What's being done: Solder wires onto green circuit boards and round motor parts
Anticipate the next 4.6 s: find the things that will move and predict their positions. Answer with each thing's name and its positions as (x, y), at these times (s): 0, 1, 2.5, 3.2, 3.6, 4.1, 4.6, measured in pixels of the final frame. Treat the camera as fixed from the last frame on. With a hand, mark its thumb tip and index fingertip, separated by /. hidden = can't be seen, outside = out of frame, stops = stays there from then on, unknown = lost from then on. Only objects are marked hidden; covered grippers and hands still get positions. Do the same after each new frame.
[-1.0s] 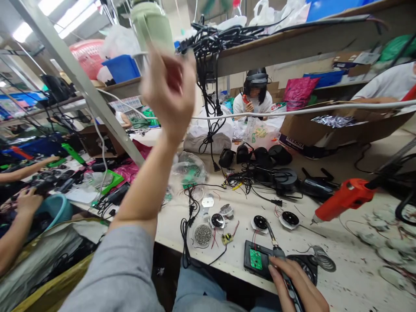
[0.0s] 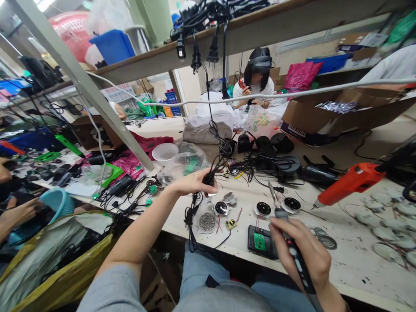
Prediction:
soldering iron: (292, 245) (259, 218) (268, 224) (299, 224) (285, 240) (284, 240) (276, 239)
black power cord: (216, 166) (220, 209) (208, 171) (206, 221) (199, 213) stops
left hand: (219, 193)/(223, 176) (219, 229)/(226, 207) (205, 180)/(196, 184) (198, 214)/(196, 217) (188, 210)/(186, 211) (192, 214)/(190, 214) (195, 211)/(192, 205)
right hand: (272, 226)/(268, 220) (245, 201)/(242, 201) (258, 211)/(254, 206) (282, 201)/(286, 200) (262, 224)/(269, 217) (259, 225)/(266, 218) (250, 228)/(258, 219)

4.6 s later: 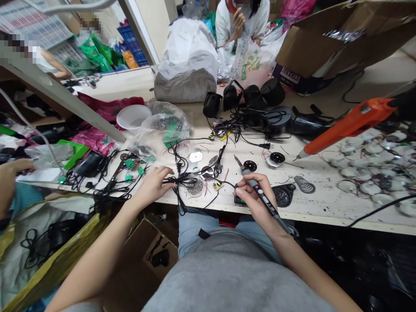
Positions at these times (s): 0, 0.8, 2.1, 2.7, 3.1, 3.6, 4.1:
soldering iron: (261, 194) (265, 196) (257, 203) (263, 202) (265, 209) (285, 217) (301, 251)
black power cord: (187, 182) (178, 184) (177, 185) (177, 184) (180, 185) stops
left hand: (179, 180)/(176, 175) (230, 186)/(233, 188) (239, 194)/(233, 201) (240, 195)/(236, 199) (239, 202)/(237, 206) (239, 199)/(235, 203) (237, 200)/(235, 202)
right hand: (236, 188)/(244, 178) (240, 189)/(249, 178) (240, 193)/(243, 188) (242, 193)/(248, 185) (245, 200)/(251, 192) (266, 205)/(264, 197) (272, 229)/(266, 219)

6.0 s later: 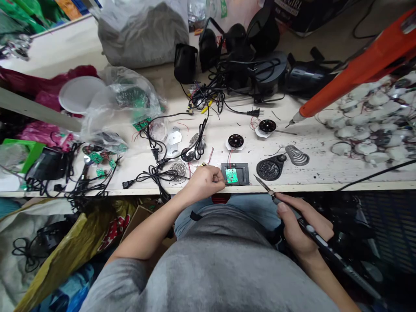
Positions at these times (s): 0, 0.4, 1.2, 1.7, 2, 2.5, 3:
soldering iron: (306, 226) (281, 224) (274, 222) (288, 227) (289, 228) (289, 231) (286, 224)
left hand: (217, 183)/(222, 186) (221, 182)/(218, 187) (221, 182)/(218, 187) (220, 183)/(217, 187) (221, 183)/(218, 187) (223, 183)/(219, 185) (147, 174)/(147, 175)
right hand: (279, 203)/(276, 194) (254, 204)/(248, 196) (251, 202)/(244, 197) (258, 204)/(252, 196) (260, 205)/(255, 197) (259, 206)/(254, 199) (256, 201)/(253, 192)

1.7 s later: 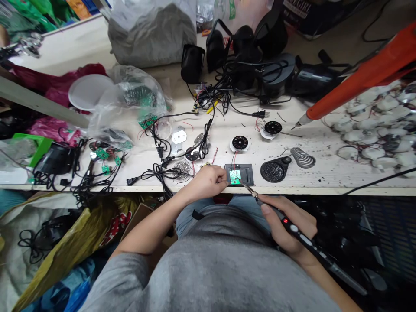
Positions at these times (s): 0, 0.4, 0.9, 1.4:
left hand: (224, 182)/(221, 187) (224, 183)/(222, 187) (226, 183)/(223, 185) (151, 171)/(151, 172)

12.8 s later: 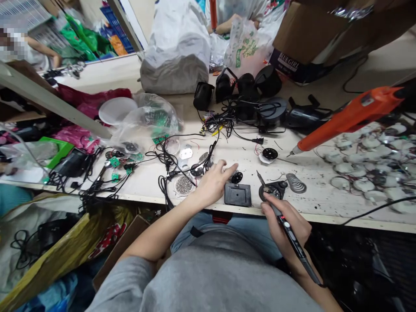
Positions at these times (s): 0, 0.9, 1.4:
soldering iron: (288, 230) (305, 261) (311, 270)
round black and white motor part: (236, 177) (237, 183) (237, 192)
left hand: (218, 179)/(236, 167) (237, 190)/(237, 174) (236, 199)/(231, 178)
right hand: (263, 203)/(261, 195) (274, 231)/(270, 225) (275, 238)/(271, 230)

